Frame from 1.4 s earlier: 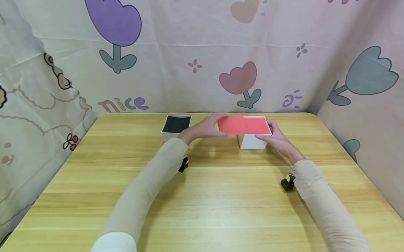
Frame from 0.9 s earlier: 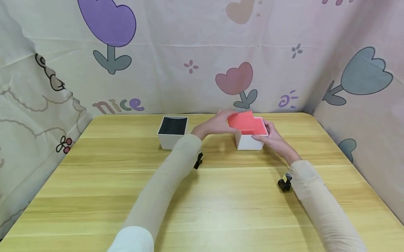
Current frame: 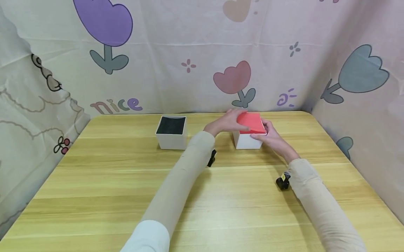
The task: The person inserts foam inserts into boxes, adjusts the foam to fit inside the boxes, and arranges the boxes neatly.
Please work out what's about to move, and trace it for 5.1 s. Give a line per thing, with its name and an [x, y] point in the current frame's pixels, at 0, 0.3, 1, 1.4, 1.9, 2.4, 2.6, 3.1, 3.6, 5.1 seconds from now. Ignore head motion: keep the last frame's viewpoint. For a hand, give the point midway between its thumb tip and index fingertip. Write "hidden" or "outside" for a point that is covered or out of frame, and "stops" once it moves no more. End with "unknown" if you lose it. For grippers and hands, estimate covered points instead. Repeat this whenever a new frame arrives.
left hand: [246, 120] [245, 124] [246, 123] [246, 122] [262, 136] [262, 139] [262, 139] [246, 127] [242, 125] [259, 128]

